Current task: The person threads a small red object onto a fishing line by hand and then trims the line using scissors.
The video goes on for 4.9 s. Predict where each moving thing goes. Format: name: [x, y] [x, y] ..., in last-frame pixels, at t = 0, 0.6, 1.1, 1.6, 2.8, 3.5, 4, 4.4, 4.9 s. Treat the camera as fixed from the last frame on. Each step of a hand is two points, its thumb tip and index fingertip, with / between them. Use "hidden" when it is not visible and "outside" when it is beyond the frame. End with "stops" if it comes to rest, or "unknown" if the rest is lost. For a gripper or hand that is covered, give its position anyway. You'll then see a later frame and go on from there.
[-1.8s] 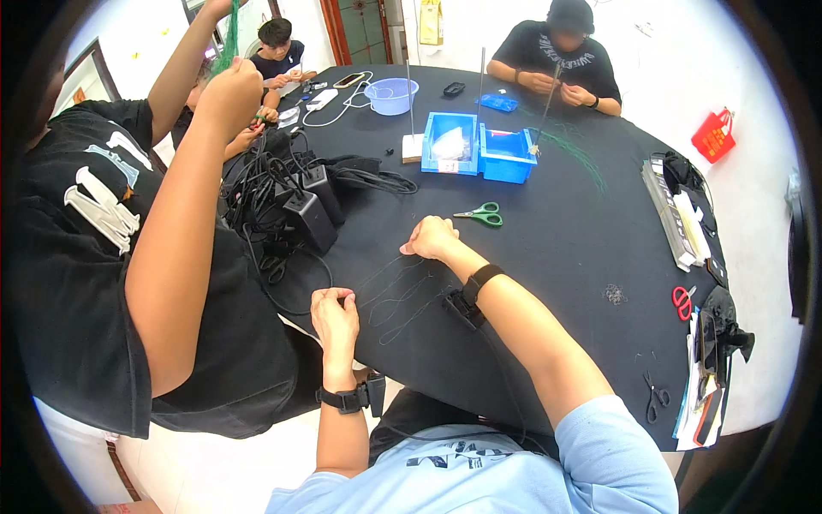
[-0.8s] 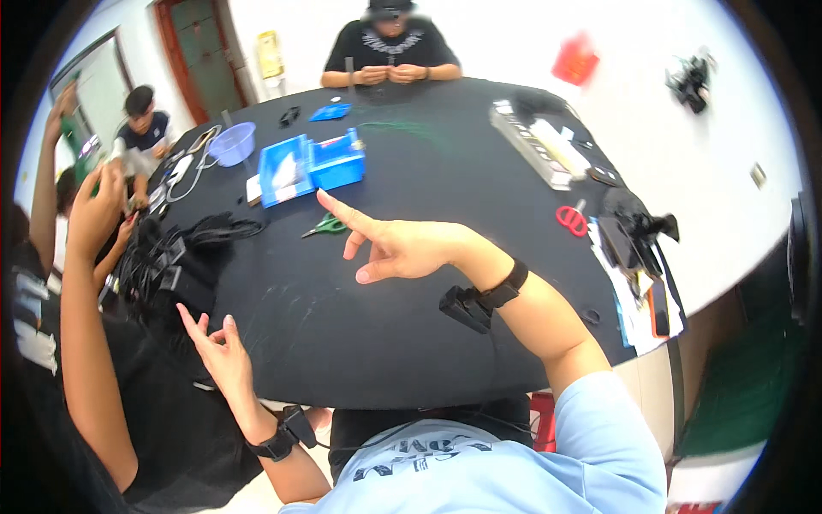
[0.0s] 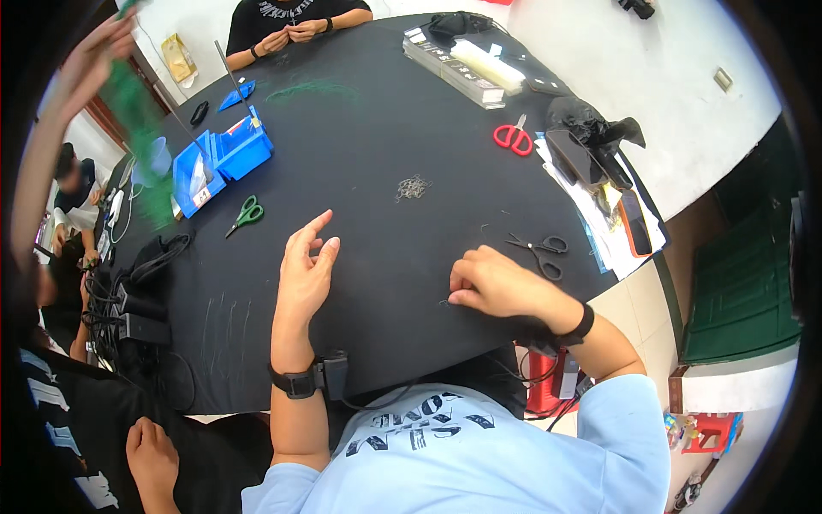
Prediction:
tied bundle of green fishing line: [135, 118] [135, 118] [135, 118] [135, 118] [320, 128] [361, 97] [500, 69] [489, 80] [475, 84]
small metal fishing hook: [443, 302] [437, 282] [379, 242] [381, 243] [310, 210] [298, 214] [314, 222] [302, 221] [314, 216]
left hand: [335, 239]/[327, 214] [377, 260]/[380, 242] [380, 249]/[383, 242] [377, 248]/[378, 247] [315, 219]/[318, 215] [296, 222]/[298, 219] [310, 228]/[313, 226] [298, 228]/[301, 226] [313, 224]/[316, 222]
right hand: [457, 299]/[462, 289] [442, 283]/[448, 277] [385, 242]/[388, 235] [387, 236]/[390, 235] [309, 151]/[312, 132] [390, 54]/[396, 54] [488, 22]/[494, 28] [467, 53]/[480, 49] [395, 76]/[393, 70]

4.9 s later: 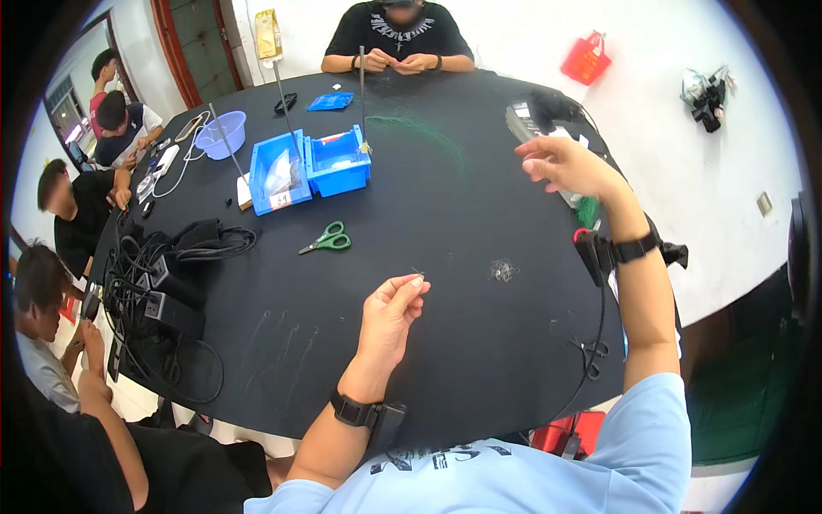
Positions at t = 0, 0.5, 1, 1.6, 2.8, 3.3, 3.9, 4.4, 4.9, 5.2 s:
black scissors: [590, 355] [589, 349] [587, 334] [527, 290] [469, 283] [452, 301] [457, 298] [483, 275] [519, 254] [574, 289]
small metal fishing hook: [420, 274] [447, 288] [440, 287] [426, 276] [427, 286] [436, 293] [432, 293] [409, 283] [393, 269] [372, 260]
left hand: [417, 281]/[417, 278] [442, 290]/[442, 287] [435, 290]/[436, 287] [421, 281]/[421, 277] [422, 290]/[421, 287] [432, 297]/[427, 298] [428, 295]/[425, 296] [405, 284]/[403, 287] [388, 272]/[389, 269] [364, 264]/[367, 260]
right hand: [529, 166]/[523, 156] [595, 361]/[598, 349] [584, 349]/[600, 334] [534, 313]/[532, 294] [472, 307]/[492, 280] [459, 326]/[476, 296] [463, 322]/[480, 291] [483, 300]/[501, 276] [519, 279]/[539, 257] [576, 308]/[595, 289]

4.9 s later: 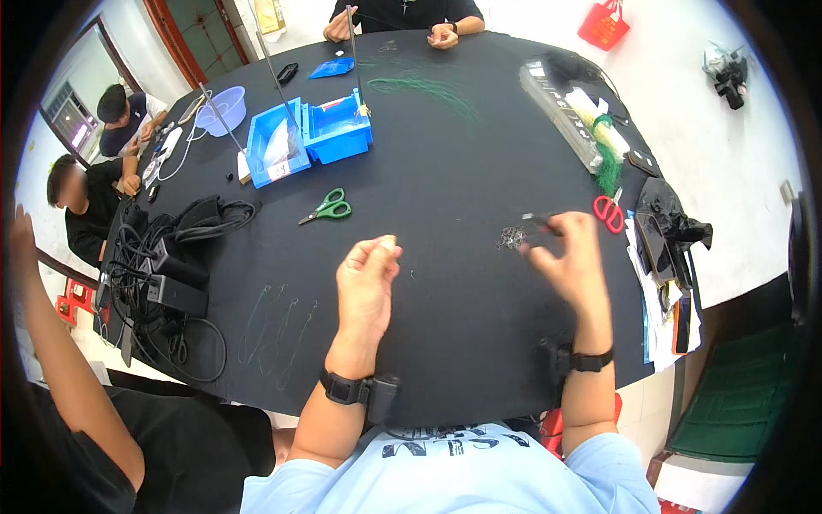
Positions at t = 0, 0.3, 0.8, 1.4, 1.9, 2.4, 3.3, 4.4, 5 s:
black scissors: [530, 224] [592, 264] stops
small metal fishing hook: [393, 239] [370, 230] [380, 230] [387, 233] [401, 235] [412, 238] [425, 243] [426, 241] [430, 248]
left hand: [387, 242]/[389, 239] [361, 234]/[365, 230] [373, 233]/[377, 230] [379, 235]/[383, 233] [393, 236]/[396, 235] [406, 241]/[407, 241] [421, 246]/[422, 246] [420, 243]/[422, 245] [425, 248]/[427, 248]
right hand: [531, 251]/[553, 227] [594, 284]/[614, 265] [432, 274]/[439, 257] [540, 277]/[544, 278] [567, 296]/[573, 295] [597, 372]/[595, 350] [558, 341]/[571, 301] [540, 298]/[537, 277] [457, 319]/[456, 313]

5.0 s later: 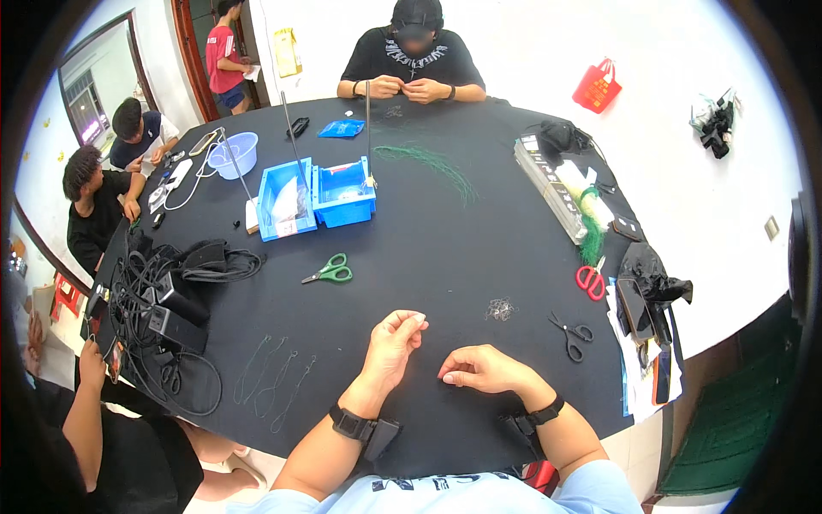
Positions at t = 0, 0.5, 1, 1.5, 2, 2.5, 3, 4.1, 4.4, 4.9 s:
small metal fishing hook: [424, 316] [448, 303] [455, 308] [453, 307] [451, 304] [453, 301] hidden hidden hidden [483, 336]
loose green line strands: [430, 161] [430, 161] [430, 161] [430, 161] [430, 161] [430, 161] [430, 178] [419, 237] stops
single green fishing line: hidden hidden hidden hidden hidden [473, 204] [456, 275] hidden hidden [492, 329]
left hand: [419, 316]/[421, 316] [442, 302]/[444, 301] [450, 307]/[451, 308] [449, 306]/[450, 306] [445, 301]/[447, 301] [448, 299]/[450, 300] [439, 289]/[445, 289] [375, 244]/[377, 243] [413, 270]/[417, 269] [470, 333]/[478, 332]

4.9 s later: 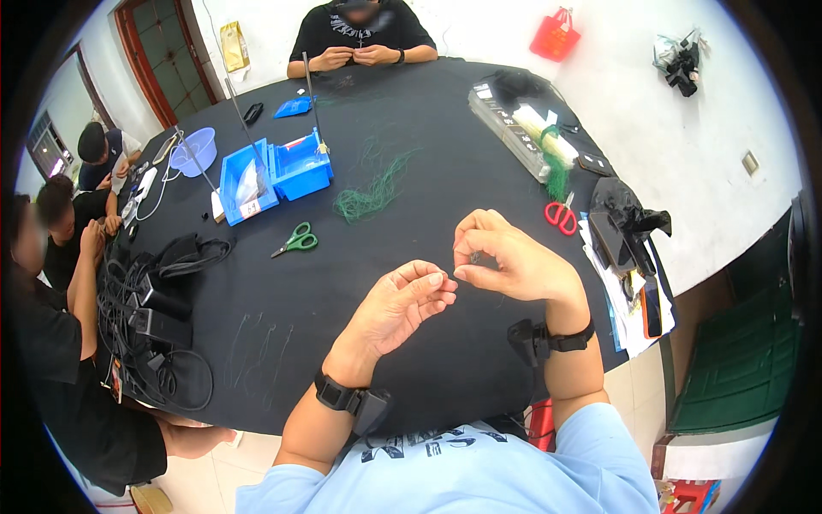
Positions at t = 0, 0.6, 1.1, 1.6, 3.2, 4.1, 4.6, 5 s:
small metal fishing hook: [447, 276] [438, 266] [438, 263] [436, 262] [439, 270] stops
single green fishing line: [455, 267] [442, 262] [442, 261] [439, 262] [441, 267] [442, 270] [442, 275] [448, 269]
left hand: [433, 275]/[442, 273] [427, 268]/[432, 267] [426, 266]/[434, 267] [421, 264]/[429, 264] [431, 270]/[434, 272] stops
right hand: [466, 276]/[465, 265] [450, 270]/[451, 256] [451, 268]/[453, 255] [447, 270]/[451, 256] [446, 269]/[449, 257] [451, 271]/[451, 260] [447, 277]/[451, 264] [456, 266]/[458, 256]

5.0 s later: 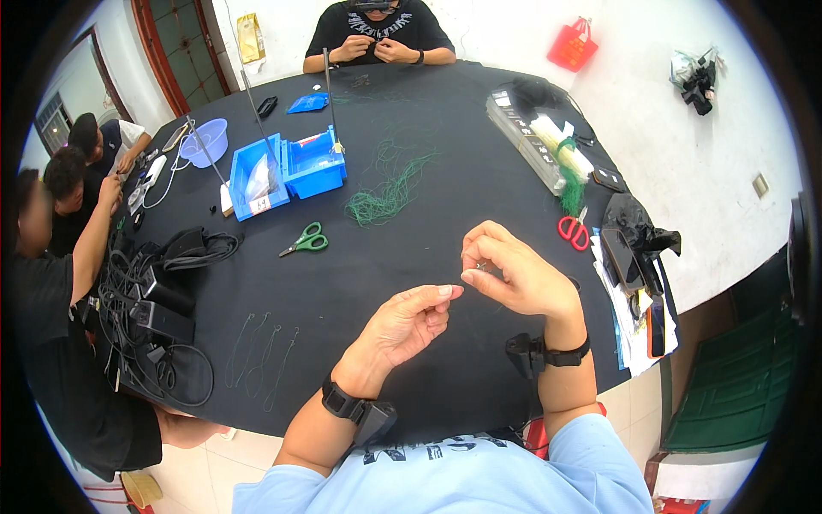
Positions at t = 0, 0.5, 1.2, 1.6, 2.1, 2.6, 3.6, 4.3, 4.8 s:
small metal fishing hook: [455, 288] [455, 288] [450, 272] [464, 295] [444, 275] [431, 276] [453, 271] [464, 280] [465, 287]
left hand: [444, 287]/[453, 292] [447, 290]/[457, 291] [442, 277]/[448, 278] [449, 293]/[455, 297] [437, 267]/[440, 272] [420, 273]/[422, 273] [440, 274]/[446, 269] [449, 283]/[453, 279] [451, 289]/[455, 283]
right hand: [470, 279]/[472, 269] [467, 282]/[472, 273] [480, 259]/[482, 279] [502, 225]/[486, 235] [515, 197]/[502, 193] [504, 201]/[496, 206] [464, 261]/[463, 252] [477, 261]/[479, 267] [480, 270]/[486, 275]

